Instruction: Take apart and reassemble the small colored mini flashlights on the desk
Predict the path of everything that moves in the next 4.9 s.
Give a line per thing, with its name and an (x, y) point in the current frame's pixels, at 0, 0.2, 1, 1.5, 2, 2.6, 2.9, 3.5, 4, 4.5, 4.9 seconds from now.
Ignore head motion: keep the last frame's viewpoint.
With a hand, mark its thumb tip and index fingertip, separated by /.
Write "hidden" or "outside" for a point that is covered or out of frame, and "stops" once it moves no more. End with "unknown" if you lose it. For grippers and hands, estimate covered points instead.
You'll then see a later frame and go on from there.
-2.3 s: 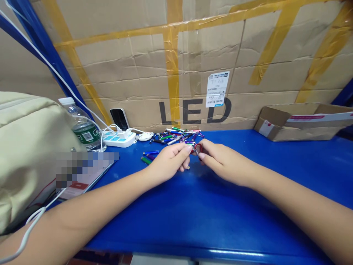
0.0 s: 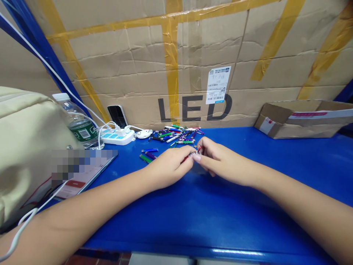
red mini flashlight: (189, 156) (191, 153) (191, 150) (194, 167) (175, 151) (185, 155) hidden hidden hidden hidden hidden
red carabiner clip: (199, 151) (199, 151) (198, 146) (207, 139) hidden hidden hidden hidden hidden hidden hidden
left hand: (196, 158)/(195, 163) (194, 154)/(193, 161) (192, 145)/(195, 158) (199, 169)/(193, 174) (187, 151)/(187, 151) (189, 155)/(189, 159) (183, 155)/(186, 154) (171, 147)/(178, 146) (160, 143)/(164, 145) (185, 158)/(189, 154) (178, 156)/(182, 158)
right hand: (192, 155)/(198, 156) (190, 160)/(196, 156) (199, 151)/(205, 157) (204, 146)/(207, 149) (206, 148)/(218, 156) (192, 146)/(204, 156) (197, 158)/(209, 163) (207, 164)/(213, 170) (204, 165)/(212, 171) (201, 159)/(207, 163) (205, 151)/(208, 154)

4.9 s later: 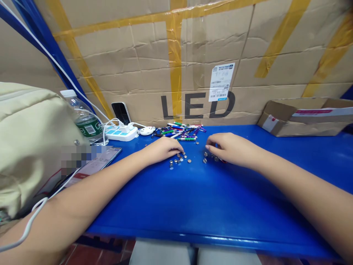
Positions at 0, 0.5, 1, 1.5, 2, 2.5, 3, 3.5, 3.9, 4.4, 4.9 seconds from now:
black mini flashlight: hidden hidden hidden hidden hidden (160, 141) (165, 132) (190, 142) (188, 147) (201, 146) (194, 145)
black carabiner clip: hidden hidden hidden hidden hidden hidden hidden (201, 145) (206, 147) (208, 136) (204, 137)
left hand: (181, 152)/(184, 154) (180, 149)/(184, 150) (160, 136)/(164, 136) (160, 138)/(163, 136) (156, 141)/(159, 141) (158, 143)/(163, 144) (171, 135)/(170, 131) (187, 140)/(184, 135) (189, 150)/(199, 142) (210, 146)/(211, 147) (201, 143)/(202, 138)
right hand: (207, 147)/(210, 151) (205, 151)/(206, 155) (204, 153)/(205, 157) (203, 154)/(204, 157) (202, 155)/(203, 157) (202, 154)/(203, 157) (200, 147)/(201, 149) (197, 149)/(200, 154) (200, 148)/(197, 146) (208, 133)/(204, 132) (206, 135)/(199, 133)

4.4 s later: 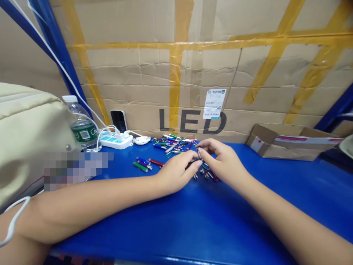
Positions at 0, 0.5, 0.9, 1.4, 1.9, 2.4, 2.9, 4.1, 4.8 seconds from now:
black mini flashlight: (192, 163) (184, 159) (182, 156) (180, 157) (181, 158) (182, 159) (186, 160) (189, 155) (181, 151)
left hand: (200, 164)/(202, 164) (192, 159)/(193, 154) (190, 156)/(191, 151) (190, 157)/(191, 152) (190, 156)/(194, 153) (191, 158)/(196, 153) (196, 163)/(197, 148) (196, 161)/(188, 157) (191, 152)/(189, 154)
right hand: (199, 150)/(196, 149) (197, 153)/(191, 150) (195, 153)/(199, 161) (192, 160)/(199, 166) (193, 161)/(201, 168) (198, 163)/(204, 169) (199, 160)/(202, 168) (197, 152)/(200, 164) (206, 160)/(224, 172)

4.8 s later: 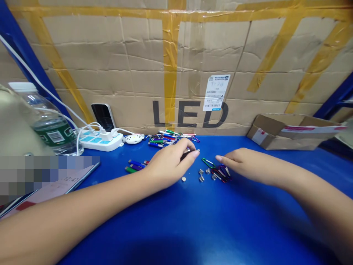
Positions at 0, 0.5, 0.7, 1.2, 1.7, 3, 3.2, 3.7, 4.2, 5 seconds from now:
black mini flashlight: (186, 153) (200, 165) (197, 164) (167, 162) (151, 153) (147, 159) stops
silver mini flashlight: hidden hidden hidden hidden (166, 149) (186, 132) (193, 139) (189, 153) (187, 156) (198, 155)
silver carabiner clip: hidden hidden hidden hidden hidden (195, 150) (204, 154) (205, 154) (204, 152) (209, 154)
left hand: (198, 152)/(193, 154) (206, 170)/(196, 163) (207, 166)/(197, 169) (174, 171)/(177, 173) (159, 158)/(161, 160) (185, 123)/(182, 115) (191, 128)/(187, 122) (198, 157)/(205, 147) (200, 159)/(201, 152) (207, 159)/(197, 169)
right hand: (213, 159)/(234, 172) (200, 151)/(209, 169) (202, 152)/(208, 168) (201, 170)/(213, 179) (201, 175)/(214, 184) (197, 164)/(193, 143) (200, 156)/(196, 156) (198, 159)/(195, 152) (208, 154)/(204, 157) (206, 158)/(210, 167)

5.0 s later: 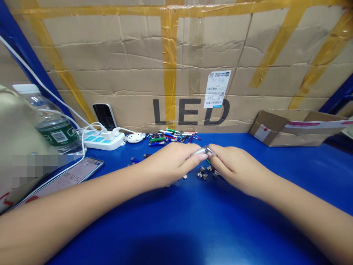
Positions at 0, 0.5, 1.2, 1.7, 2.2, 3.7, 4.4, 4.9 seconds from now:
silver mini flashlight: (199, 152) (197, 147) (204, 154) (208, 164) (191, 155) (162, 151) (151, 159) hidden
silver carabiner clip: (210, 151) (210, 148) (210, 147) (212, 142) (223, 160) (208, 161) stops
blue mini flashlight: hidden hidden hidden hidden hidden hidden (160, 145) (189, 146)
left hand: (207, 156)/(198, 166) (205, 150)/(192, 161) (202, 160)/(190, 156) (205, 170)/(194, 165) (193, 158)/(185, 158) (166, 158)/(161, 161) (162, 147)/(161, 145) (190, 147)/(194, 148)
right hand: (207, 155)/(211, 164) (207, 157)/(215, 166) (205, 154)/(216, 164) (211, 148)/(219, 162) (220, 159)/(234, 167) (211, 172)/(219, 181) (203, 173)/(212, 177) (195, 166)/(193, 147)

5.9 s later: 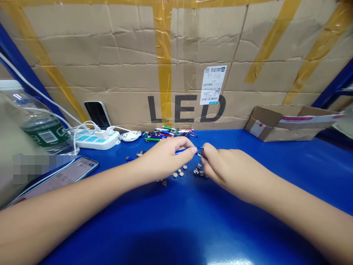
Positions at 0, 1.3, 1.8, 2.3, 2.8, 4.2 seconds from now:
blue mini flashlight: (186, 150) (186, 144) (193, 156) (193, 156) (186, 154) (156, 151)
blue carabiner clip: (201, 152) (214, 148) hidden hidden hidden hidden
left hand: (197, 149)/(193, 156) (189, 142)/(192, 153) (196, 160)/(195, 155) (193, 159)/(191, 154) (191, 152)/(185, 164) (164, 146)/(153, 152)
right hand: (204, 160)/(207, 162) (217, 153)/(223, 159) (202, 144)/(211, 166) (195, 149)/(204, 167) (196, 152)/(205, 168) (207, 176)/(218, 183)

